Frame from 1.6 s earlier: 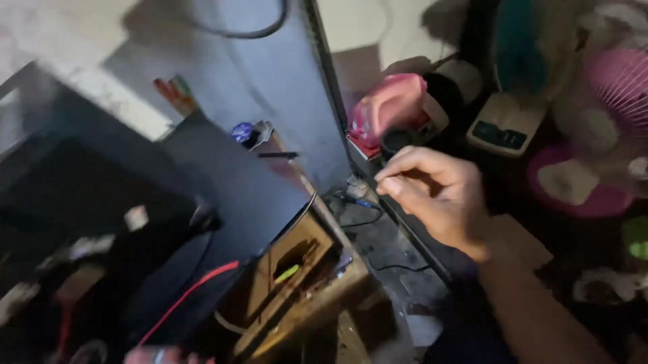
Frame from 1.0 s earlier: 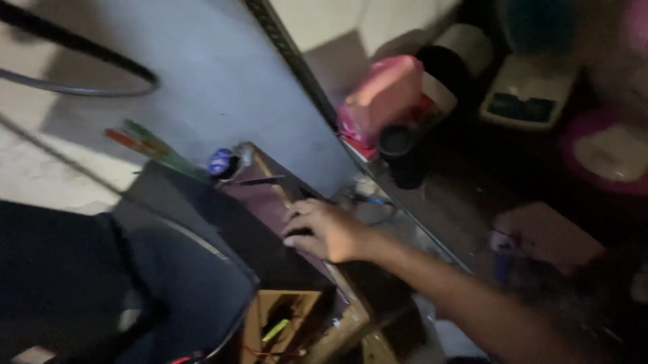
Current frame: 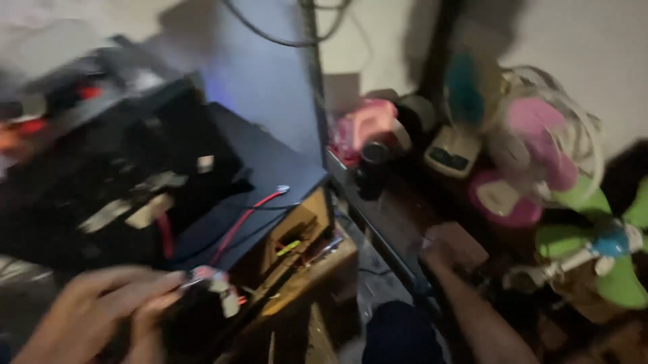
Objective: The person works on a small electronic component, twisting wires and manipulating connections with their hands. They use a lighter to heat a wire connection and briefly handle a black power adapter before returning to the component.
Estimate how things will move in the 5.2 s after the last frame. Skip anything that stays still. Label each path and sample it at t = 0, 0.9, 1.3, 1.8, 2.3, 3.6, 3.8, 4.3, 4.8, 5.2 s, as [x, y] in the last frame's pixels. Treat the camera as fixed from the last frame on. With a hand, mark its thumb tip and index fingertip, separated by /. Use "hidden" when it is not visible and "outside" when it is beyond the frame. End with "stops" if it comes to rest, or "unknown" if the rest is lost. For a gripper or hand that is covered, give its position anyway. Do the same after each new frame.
blue lighter: hidden outside outside outside outside [281, 349] outside [317, 296] [311, 256] [299, 215]
wire bundle with small white components: [218, 286] outside outside outside outside outside outside outside outside outside
left hand: [165, 306]/[179, 274] outside outside outside outside outside outside outside outside outside
right hand: [418, 242]/[421, 252] [233, 286]/[218, 288] [186, 291]/[199, 339] [187, 294]/[190, 341] [184, 292]/[187, 340] [268, 296]/[259, 297] outside [302, 303]/[316, 304] [315, 251]/[313, 236] [322, 205]/[334, 190]

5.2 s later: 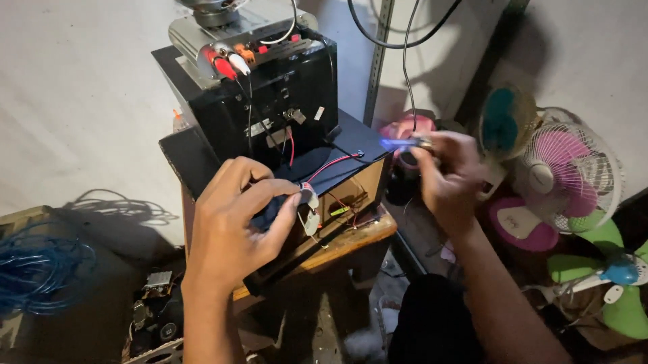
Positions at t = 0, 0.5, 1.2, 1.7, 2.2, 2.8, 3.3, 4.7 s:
blue lighter: [404, 144] [351, 124] stops
wire bundle with small white components: [312, 201] [300, 197] [282, 204] [296, 200] [293, 192] [301, 191] [288, 200] [291, 195]
left hand: [295, 191]/[294, 190] [238, 213]/[289, 171] [235, 194]/[247, 149] [317, 279]/[322, 258] [303, 265]/[316, 249] [290, 248]/[297, 228] [278, 221]/[286, 210] [271, 208]/[287, 200]
right hand: [418, 142]/[433, 128] [370, 131]/[356, 132] [271, 186]/[272, 175] [280, 187]/[259, 179] [283, 163]/[277, 162] [285, 151]/[264, 152] [277, 172]/[261, 177] [283, 189]/[276, 177]

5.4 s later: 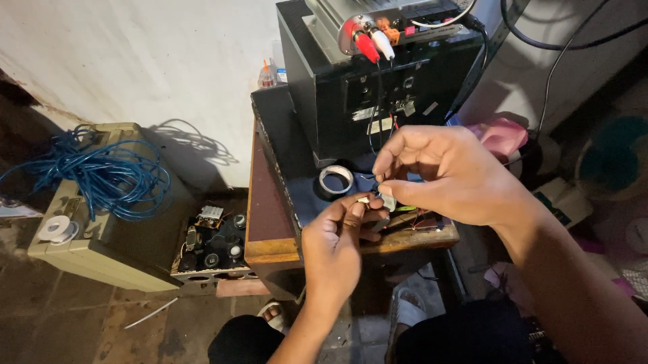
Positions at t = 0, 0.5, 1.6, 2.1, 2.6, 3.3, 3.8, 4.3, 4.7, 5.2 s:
left hand: [359, 204]/[377, 200] [358, 203]/[374, 198] [376, 214]/[378, 207] [388, 210]/[383, 202] [391, 207]/[387, 204] [392, 210]/[388, 206] [391, 210]/[386, 208] stops
right hand: [381, 190]/[378, 178] [381, 190]/[377, 177] [386, 196]/[381, 186] [398, 189]/[394, 176] [401, 186]/[398, 172] [396, 193]/[395, 183] stops

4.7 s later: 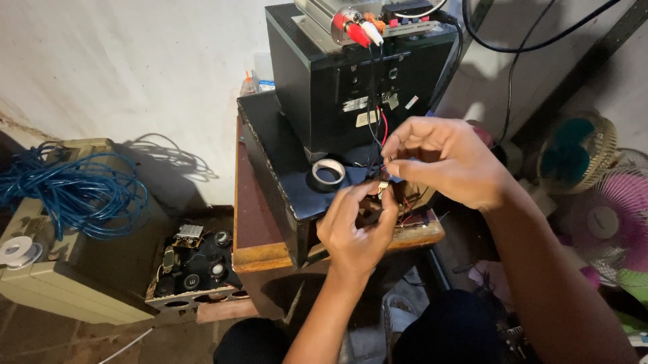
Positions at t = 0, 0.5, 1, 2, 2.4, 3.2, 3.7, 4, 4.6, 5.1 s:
left hand: [383, 188]/[379, 185] [385, 187]/[379, 186] [384, 187]/[378, 184] [383, 192]/[382, 177] [383, 191]/[379, 179] [385, 192]/[374, 174] [376, 220]/[377, 220] [384, 237]/[382, 234] [381, 221]/[368, 235] [381, 210]/[377, 228]
right hand: [387, 168]/[384, 158] [386, 168]/[384, 160] [388, 174]/[386, 157] [387, 170]/[386, 155] [385, 175]/[385, 159] [390, 175]/[390, 160] [383, 175]/[381, 158] [385, 182]/[374, 162] [393, 187]/[389, 181] [398, 188]/[393, 182]

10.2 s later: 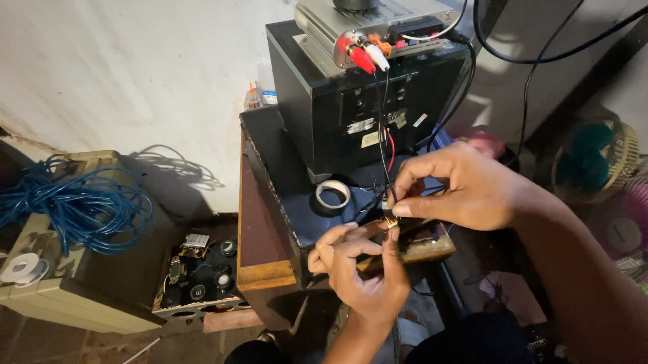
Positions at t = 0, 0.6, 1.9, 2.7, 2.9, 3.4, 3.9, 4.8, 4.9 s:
wire bundle with small white components: [389, 215] [394, 215] [396, 229] [404, 230] [405, 228] [407, 226] [402, 229] [411, 222] [409, 220]
left hand: [390, 230]/[381, 254] [401, 247]/[400, 251] [382, 223]/[384, 234] [415, 208]/[418, 218] [413, 207]/[417, 214] [398, 203]/[406, 211] [402, 203]/[412, 202] [409, 199]/[406, 204] [400, 200]/[399, 206]
right hand: [399, 213]/[397, 211] [397, 211]/[392, 215] [402, 211]/[398, 219] [422, 224]/[418, 215] [426, 216]/[418, 213] [420, 213]/[421, 213] [424, 206]/[422, 206] [421, 199]/[420, 202] [431, 192]/[426, 192]

